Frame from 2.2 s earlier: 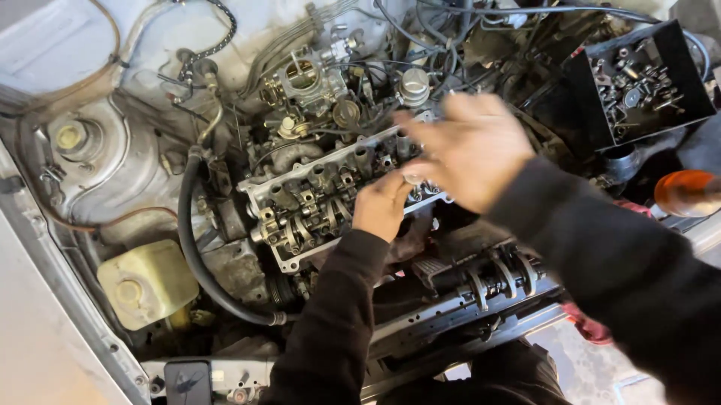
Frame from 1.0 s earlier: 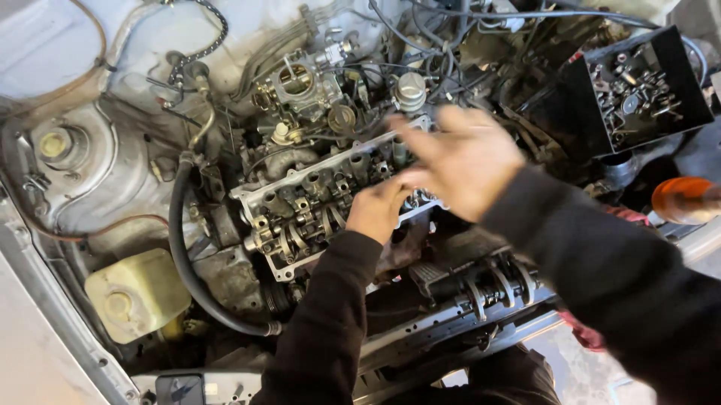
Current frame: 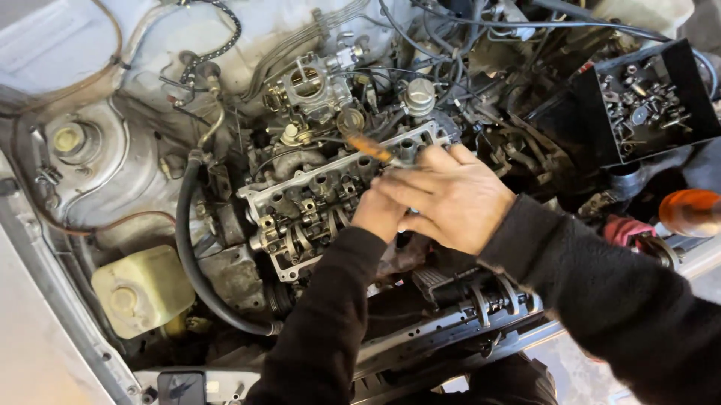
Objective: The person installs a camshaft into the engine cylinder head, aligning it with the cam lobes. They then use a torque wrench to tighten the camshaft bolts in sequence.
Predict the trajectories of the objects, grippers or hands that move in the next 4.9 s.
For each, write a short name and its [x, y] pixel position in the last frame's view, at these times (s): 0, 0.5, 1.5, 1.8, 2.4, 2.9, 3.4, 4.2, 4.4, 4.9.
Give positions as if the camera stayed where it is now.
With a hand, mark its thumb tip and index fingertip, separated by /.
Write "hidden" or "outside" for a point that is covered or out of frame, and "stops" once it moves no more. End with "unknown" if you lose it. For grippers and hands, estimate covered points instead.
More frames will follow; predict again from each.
ratchet wrench with orange handle: [390, 160] [377, 155] [448, 116] [489, 202] [484, 144] [410, 143] [426, 126] [492, 189] [488, 197] [517, 181]
left hand: [405, 199]/[407, 192] [405, 200]/[402, 197] [453, 174]/[451, 164] [447, 176]/[452, 163] [448, 178]/[453, 166] [452, 180]/[452, 167] [462, 179]/[458, 166] [462, 173]/[457, 161] [453, 173]/[451, 155] [471, 216]/[463, 203]
right hand: [405, 231]/[378, 178] [418, 189]/[400, 182] [483, 166]/[458, 157] [473, 191]/[468, 151] [470, 153]/[466, 104] [408, 196]/[394, 138] [421, 180]/[416, 123] [505, 223]/[508, 166] [507, 224]/[504, 189] [521, 238]/[529, 215]

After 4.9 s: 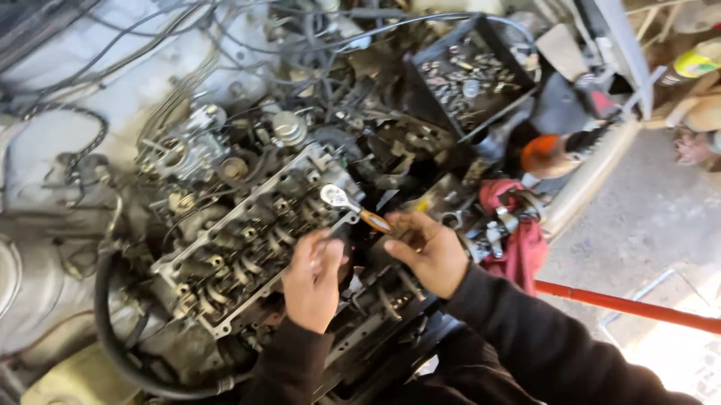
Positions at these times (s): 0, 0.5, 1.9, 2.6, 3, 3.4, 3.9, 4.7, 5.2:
ratchet wrench with orange handle: [359, 210] [359, 210] [319, 222] [301, 233] [304, 239] [303, 221] [299, 216] [299, 208] [298, 209]
red shop rag: [516, 242] [534, 237] [495, 237] stops
left hand: [335, 246]/[329, 235] [513, 287]/[521, 249] [326, 201]/[304, 213] [303, 249]/[292, 233] [298, 233]/[294, 226] [297, 230]/[293, 222] [298, 240]/[292, 214] [269, 214]/[271, 198] [268, 232]/[266, 222]
right hand: [390, 247]/[392, 223] [515, 257]/[535, 239] [365, 263]/[363, 245] [308, 215]/[307, 205] [312, 223]/[305, 213] [310, 228]/[303, 219] [309, 223]/[303, 213] stops

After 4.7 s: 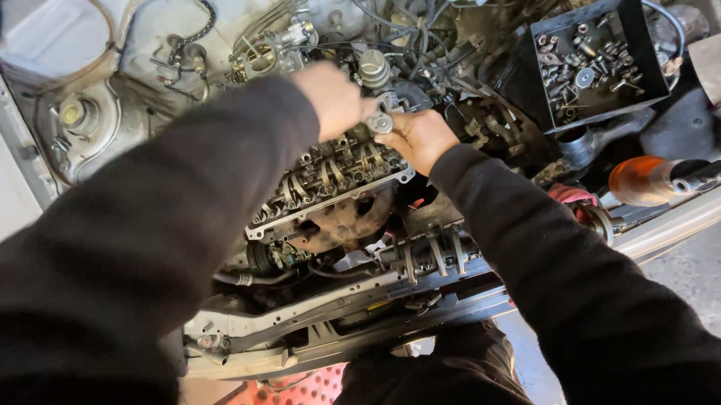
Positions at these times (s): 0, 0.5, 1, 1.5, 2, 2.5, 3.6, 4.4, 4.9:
ratchet wrench with orange handle: [373, 119] [372, 120] [374, 118] [366, 135] [367, 135] [364, 124] [385, 123] [392, 119] [394, 117]
left hand: [343, 118]/[350, 104] [338, 135]/[338, 126] [347, 125]/[344, 128] [373, 152]/[370, 157] [359, 142]/[353, 136] [361, 135]/[357, 132] [370, 122]/[373, 113] [377, 121]/[375, 118] [375, 118]/[373, 120]
right hand: [378, 140]/[377, 127] [378, 139]/[378, 127] [379, 135]/[380, 123] [376, 135]/[374, 127] [380, 134]/[381, 127] [376, 138]/[378, 131] [376, 173]/[392, 174] [365, 177]/[377, 180] [346, 183]/[355, 178]

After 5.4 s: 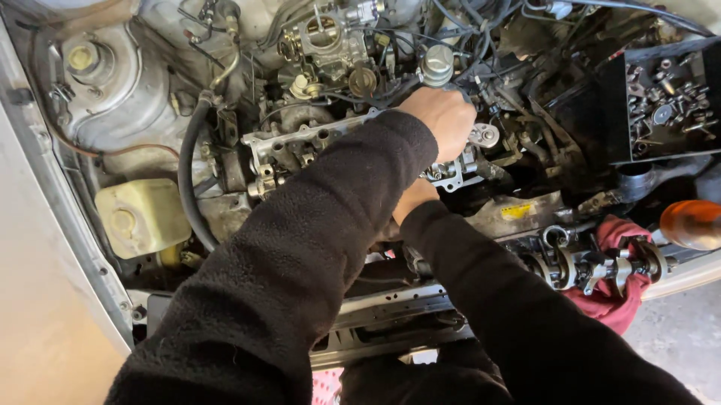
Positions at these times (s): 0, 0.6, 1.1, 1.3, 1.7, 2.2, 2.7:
ratchet wrench with orange handle: [478, 134] [477, 134] [479, 139] [482, 140] [486, 143] stops
left hand: [455, 132]/[450, 133] [455, 132]/[453, 129] [462, 142]/[469, 127] [462, 140]/[469, 128] [468, 145]/[480, 124] [467, 142]/[484, 121] [473, 144]/[484, 125]
right hand: [379, 190]/[383, 179] [356, 205]/[362, 177] [358, 200]/[364, 174] [372, 200]/[376, 176] [387, 206]/[390, 184] [370, 200]/[373, 178] [388, 188]/[392, 173]

